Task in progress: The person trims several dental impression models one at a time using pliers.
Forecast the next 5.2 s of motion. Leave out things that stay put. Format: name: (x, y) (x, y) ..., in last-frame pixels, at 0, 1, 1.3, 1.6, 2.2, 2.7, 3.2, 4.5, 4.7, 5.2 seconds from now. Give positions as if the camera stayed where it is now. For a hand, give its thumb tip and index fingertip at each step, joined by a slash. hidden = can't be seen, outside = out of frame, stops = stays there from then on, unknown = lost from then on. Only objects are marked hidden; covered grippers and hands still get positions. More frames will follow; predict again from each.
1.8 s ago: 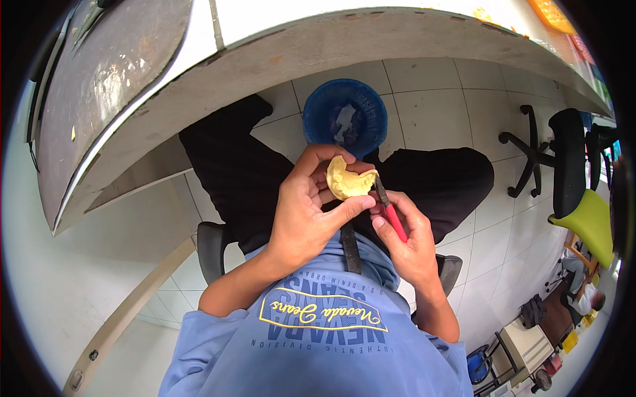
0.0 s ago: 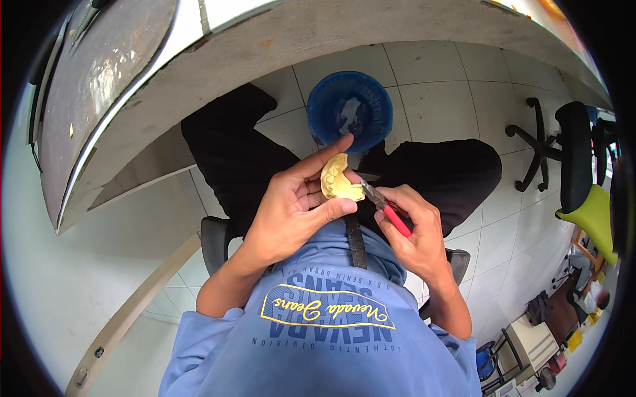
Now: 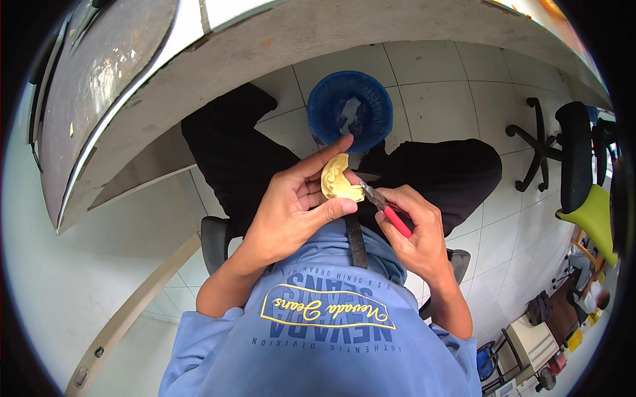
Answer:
red-handled cutting pliers: (386, 208) (383, 210) (380, 209) (393, 190) (385, 201) (384, 203) (400, 192) (408, 174) (394, 184) (395, 186)
yellow horseshoe-shaped dental model: (339, 181) (343, 187) (341, 186) (345, 185) (349, 192) (351, 192) (357, 189) (351, 174) stops
left hand: (359, 202)/(344, 142) (356, 214)/(351, 161) (356, 208)/(349, 160) (356, 200)/(351, 160) (363, 212)/(356, 169) (366, 212)/(360, 170) (364, 207)/(358, 168) (358, 182)/(354, 156) (360, 178)/(353, 154) (365, 182)/(359, 160)
right hand: (382, 216)/(378, 191) (394, 215)/(385, 188) (390, 219)/(386, 199) (387, 200)/(389, 173) (381, 209)/(377, 188) (373, 208)/(375, 200) (398, 201)/(398, 174) (401, 180)/(400, 157) (392, 189)/(387, 160) (388, 193)/(385, 165)

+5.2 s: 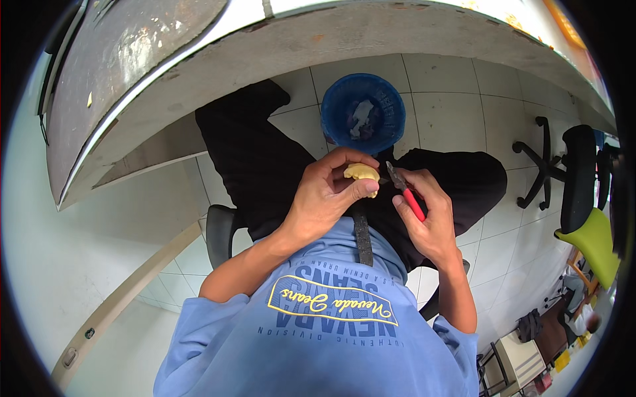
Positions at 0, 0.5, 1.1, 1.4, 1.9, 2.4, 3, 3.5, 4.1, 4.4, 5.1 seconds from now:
red-handled cutting pliers: (405, 191) (406, 193) (405, 194) (419, 194) (401, 184) (409, 166) (434, 149) (449, 160) (440, 190) (438, 178) (437, 194)
yellow horseshoe-shaped dental model: (362, 176) (366, 186) (366, 191) (362, 178) hidden hidden hidden hidden hidden hidden hidden
yellow dental model with white patch: hidden hidden hidden hidden hidden hidden hidden hidden (515, 176) (415, 150) (383, 191)
left hand: (378, 183)/(373, 162) (385, 196)/(379, 174) (382, 202)/(377, 179) (371, 187)/(370, 162) unknown
right hand: (398, 197)/(398, 170) (407, 199)/(402, 167) (403, 201)/(401, 180) (413, 194)/(415, 173) (394, 185)/(398, 161) (404, 171)/(405, 144) (431, 155)/(432, 135) (446, 162)/(450, 142) (423, 175)/(430, 159) (423, 181)/(426, 163) (436, 199)/(435, 158)

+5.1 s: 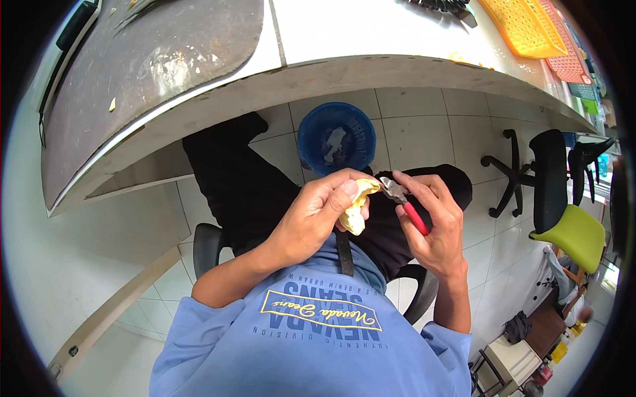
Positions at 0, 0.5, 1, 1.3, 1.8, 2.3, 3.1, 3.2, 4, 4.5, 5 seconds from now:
red-handled cutting pliers: (404, 203) (394, 214) (405, 207) (392, 212) (389, 214) (400, 201) (392, 210) (392, 204) (381, 208) (383, 205) (378, 203)
yellow dental model with white patch: (357, 202) (347, 205) (343, 203) (344, 204) (351, 202) (357, 206) (350, 219) (349, 204) (340, 204) (341, 196) (340, 194)
left hand: (354, 177)/(377, 186) (363, 206)/(360, 197) (352, 206)/(352, 193) (350, 206)/(359, 190) (351, 205)/(354, 181) (359, 200)/(357, 186) (361, 209)/(357, 203) (369, 218)/(359, 194) (351, 214)/(347, 190) (351, 210)/(347, 185) (346, 206)/(347, 182)
right hand: (404, 208)/(400, 173) (400, 222)/(389, 188) (403, 213)/(396, 184) (394, 219)/(384, 187) (385, 218)/(380, 195) (392, 206)/(390, 181) (401, 215)/(382, 193) (395, 213)/(382, 193) (390, 214)/(375, 185) (392, 206)/(378, 176) (388, 209)/(378, 188)

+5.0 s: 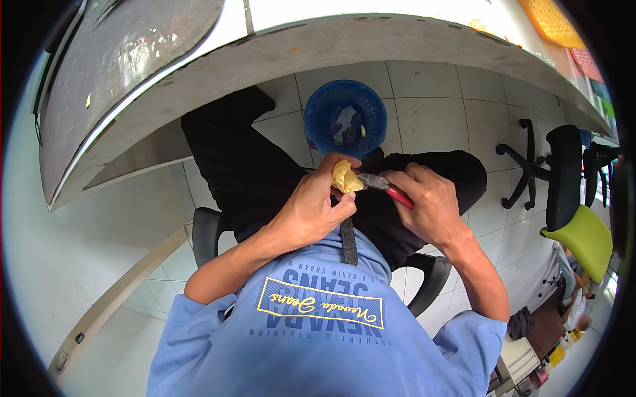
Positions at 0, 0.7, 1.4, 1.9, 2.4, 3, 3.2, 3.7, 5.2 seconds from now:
red-handled cutting pliers: (388, 189) (391, 177) (400, 162) (407, 161) (408, 160) (430, 158) (434, 153) (415, 163) (481, 148)
right hand: (398, 195)/(388, 172) (389, 175)/(386, 152) (399, 166)/(398, 144) (406, 168)/(406, 144) (407, 166)/(407, 146) (419, 158)/(423, 146) (424, 155)/(424, 143) (409, 162)/(410, 151) (478, 148)/(476, 138)

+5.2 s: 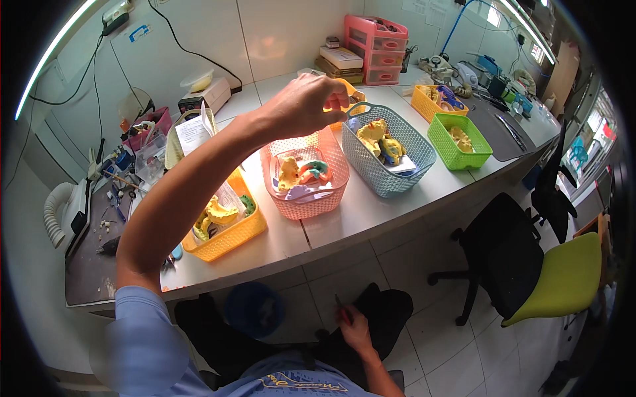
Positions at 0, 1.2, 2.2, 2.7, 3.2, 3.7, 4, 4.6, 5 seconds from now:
red-handled cutting pliers: (343, 312) (280, 345) (279, 353) (272, 348) (266, 354) (274, 356) (281, 348) (286, 353) (291, 345)
yellow dental model with orange marks: (372, 134) (246, 354) (249, 365) (243, 363) (249, 364) (252, 365) (250, 359) stops
left hand: (343, 116)/(341, 105) (244, 342)/(252, 337) (249, 357)/(252, 353) (242, 353)/(248, 350) (246, 355)/(246, 353) (248, 357)/(248, 353) (246, 352)/(247, 348) (251, 355)/(247, 344) (254, 354)/(248, 348)
right hand: (337, 314)/(338, 305) (280, 350)/(274, 336) (283, 354)/(276, 347) (273, 354)/(264, 341) (273, 358)/(256, 344) (278, 359)/(264, 346) (286, 350)/(271, 337) (295, 355)/(277, 340) (292, 350)/(287, 340)

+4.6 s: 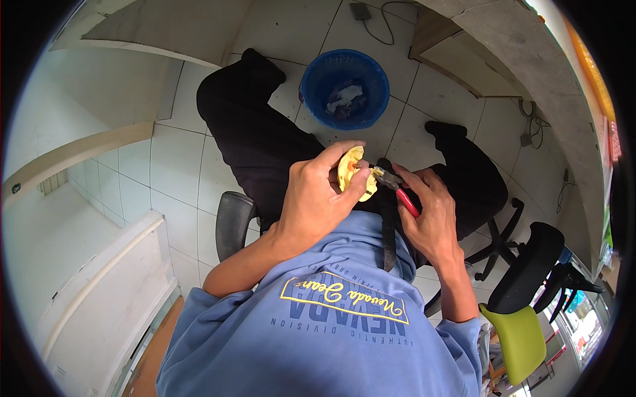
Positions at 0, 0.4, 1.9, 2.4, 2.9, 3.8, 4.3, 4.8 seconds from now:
red-handled cutting pliers: (397, 191) (407, 183) (383, 181) (387, 182) (388, 180) (396, 178) (379, 187) (372, 180)
yellow dental model with orange marks: (356, 174) (352, 170) (350, 171) (356, 175) (356, 174) (341, 162) (343, 166) (334, 160)
left hand: (360, 168)/(359, 145) (358, 166)/(352, 150) (356, 159)/(357, 146) (361, 164)/(363, 152) (362, 164)/(363, 151) (347, 151)/(350, 138) (353, 159)/(351, 141) (347, 154)/(343, 135)
right hand: (405, 201)/(399, 166) (403, 190)/(405, 172) (380, 186)/(381, 159) (387, 184)/(386, 163) (391, 185)/(391, 145) (393, 187)/(393, 156) (376, 197)/(379, 161) (368, 186)/(372, 152)

